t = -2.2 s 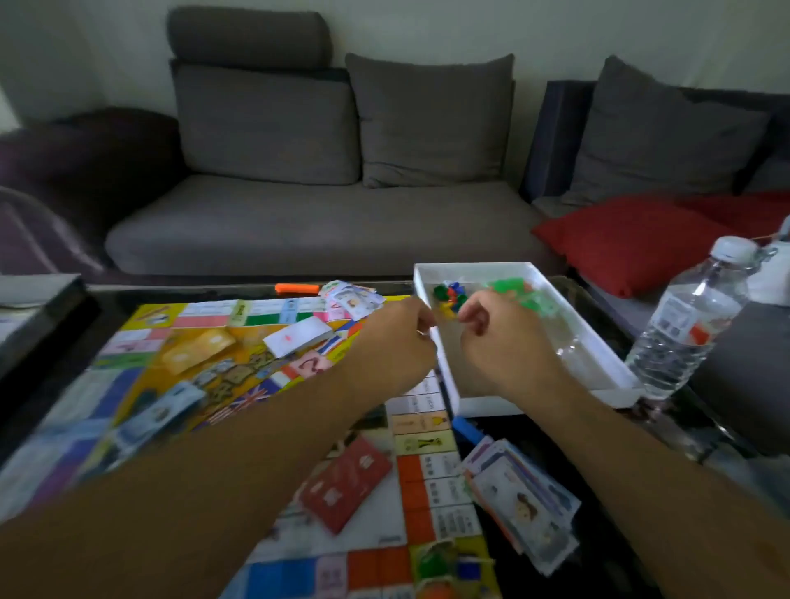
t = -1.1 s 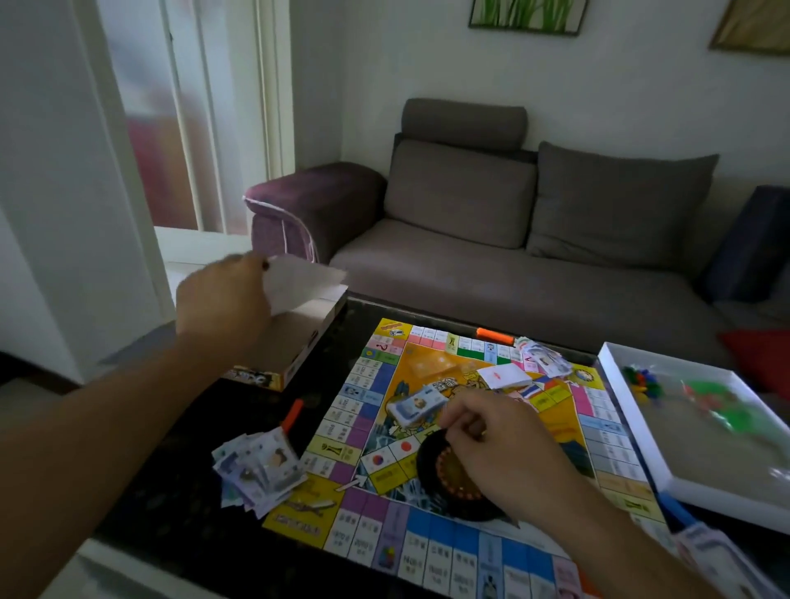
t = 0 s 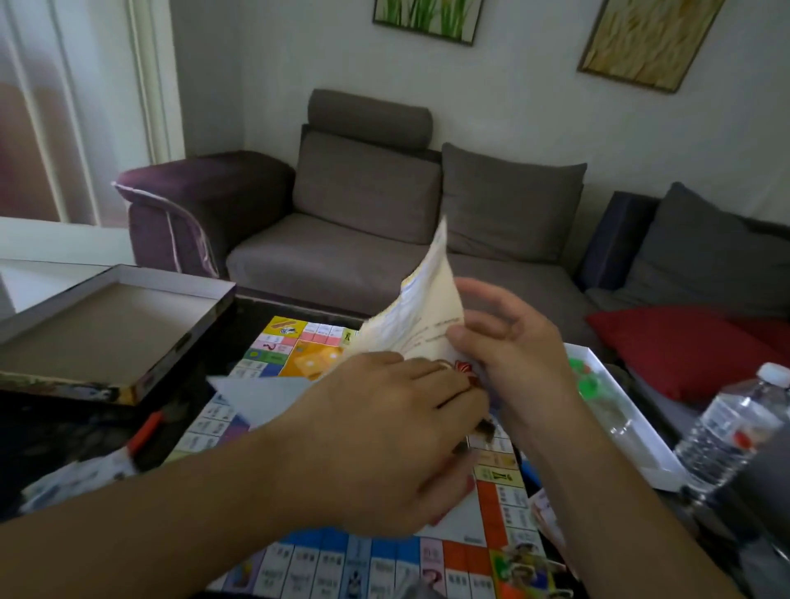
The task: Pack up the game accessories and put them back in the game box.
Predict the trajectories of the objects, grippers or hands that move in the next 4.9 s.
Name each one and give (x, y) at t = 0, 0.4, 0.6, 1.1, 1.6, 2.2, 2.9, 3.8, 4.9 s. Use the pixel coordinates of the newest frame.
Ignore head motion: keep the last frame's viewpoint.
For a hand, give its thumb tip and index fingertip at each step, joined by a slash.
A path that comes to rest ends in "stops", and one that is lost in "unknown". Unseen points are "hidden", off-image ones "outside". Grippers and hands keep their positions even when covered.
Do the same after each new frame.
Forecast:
printed paper instruction sheet: (397, 331) (435, 317) (424, 339) (397, 358) (399, 375) (410, 371) (432, 349) (421, 413) (566, 419)
left hand: (487, 474)/(484, 417) (318, 334)/(311, 324) (323, 428)/(334, 354) (326, 366)/(314, 284) (325, 344)/(328, 307) (330, 310)/(340, 293) (370, 309)/(434, 330) (383, 377)/(396, 380) (552, 439)/(544, 437)
right hand: (449, 336)/(448, 286) (508, 336)/(526, 289) (504, 349)/(518, 304) (486, 369)/(501, 342) (498, 367)/(500, 334) (530, 351)/(535, 313) (354, 437)/(363, 418) (443, 410)/(449, 377) (599, 449)/(590, 446)

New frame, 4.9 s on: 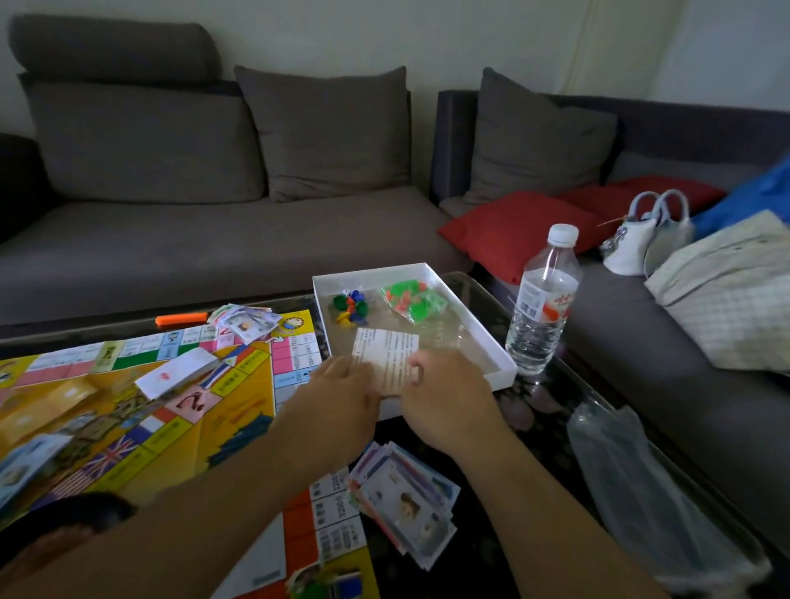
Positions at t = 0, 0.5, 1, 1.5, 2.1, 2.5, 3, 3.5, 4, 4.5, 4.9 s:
yellow illustrated game box lid: outside outside outside outside outside outside outside (378, 228) (415, 310) (412, 324) (409, 327)
left hand: (368, 391)/(366, 390) (367, 388)/(363, 402) (353, 369)/(351, 344) (26, 438)/(39, 407) outside outside outside (290, 303)/(320, 328) (353, 350)/(347, 400) (356, 353)/(345, 386) (362, 361)/(356, 389)
right hand: (411, 386)/(406, 384) (398, 399)/(396, 358) (402, 377)/(409, 365) (219, 423)/(220, 397) outside outside (181, 322)/(217, 297) (495, 292)/(473, 301) (495, 351)/(494, 362) (498, 344)/(502, 361) (487, 349)/(496, 370)

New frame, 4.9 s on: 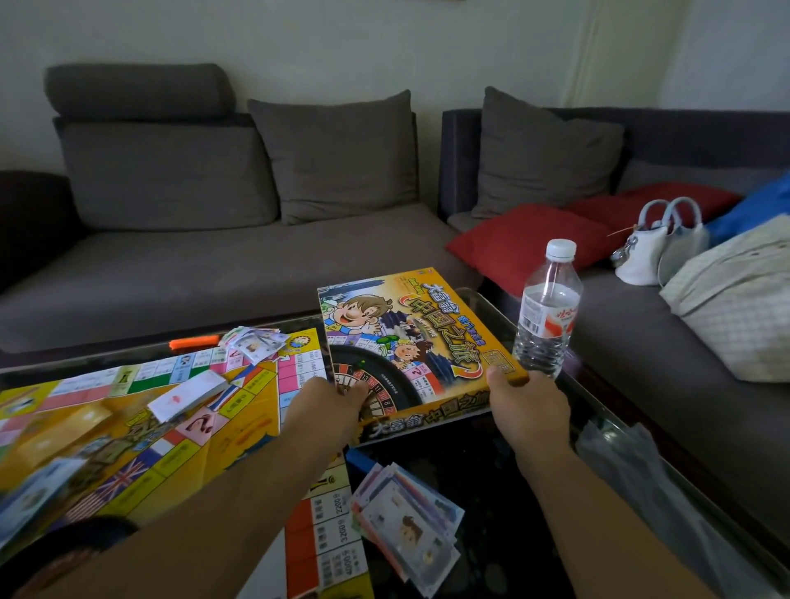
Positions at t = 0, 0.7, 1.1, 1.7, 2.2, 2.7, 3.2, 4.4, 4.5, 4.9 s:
yellow illustrated game box lid: (410, 346) (414, 348) (411, 331) (413, 315) (438, 304) (445, 305) (452, 303) (449, 304) (449, 305) (444, 308)
left hand: (364, 381)/(358, 409) (366, 381)/(363, 395) (350, 357)/(350, 373) (350, 336)/(341, 339) (404, 331)/(397, 345) (421, 339)/(415, 358) (427, 340)/(416, 312) (434, 388)/(427, 329) (433, 386)/(431, 332) (427, 386)/(439, 337)
right hand: (489, 366)/(500, 387) (497, 370)/(519, 386) (496, 359)/(494, 365) (469, 377)/(473, 372) (468, 384)/(466, 386) (473, 394)/(467, 385) (475, 394)/(471, 389) (463, 396)/(454, 386) (463, 397)/(454, 386) (461, 394)/(462, 378)

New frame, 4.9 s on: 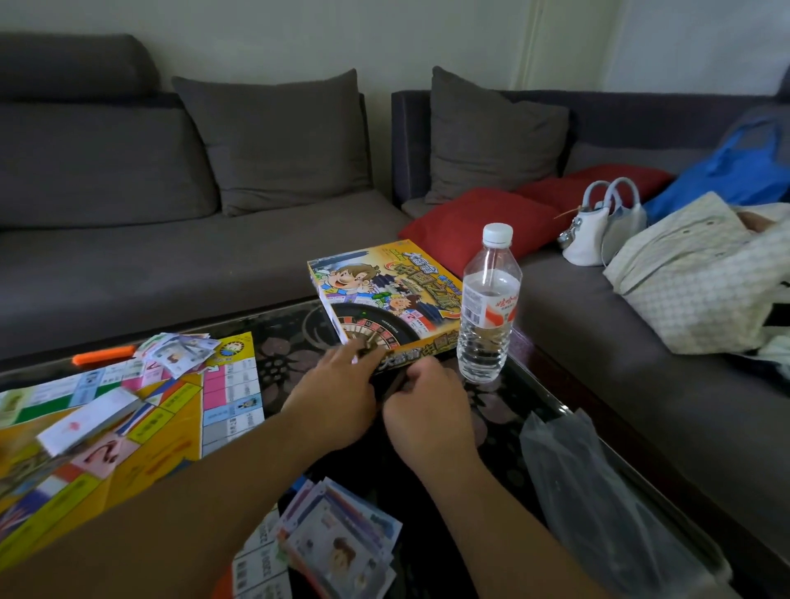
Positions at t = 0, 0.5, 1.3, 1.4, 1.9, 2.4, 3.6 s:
clear plastic bag: (605, 506) (582, 508) outside outside hidden hidden hidden
plastic water bottle: (488, 306) (488, 306) (488, 306) (488, 306) (488, 306) (485, 302) outside
left hand: (369, 388)/(381, 334) (415, 428)/(435, 397) outside outside outside/(717, 586) (456, 487)/(460, 438) outside
right hand: (400, 397)/(403, 378) (540, 465)/(551, 424) outside outside outside (465, 289)/(497, 273) outside

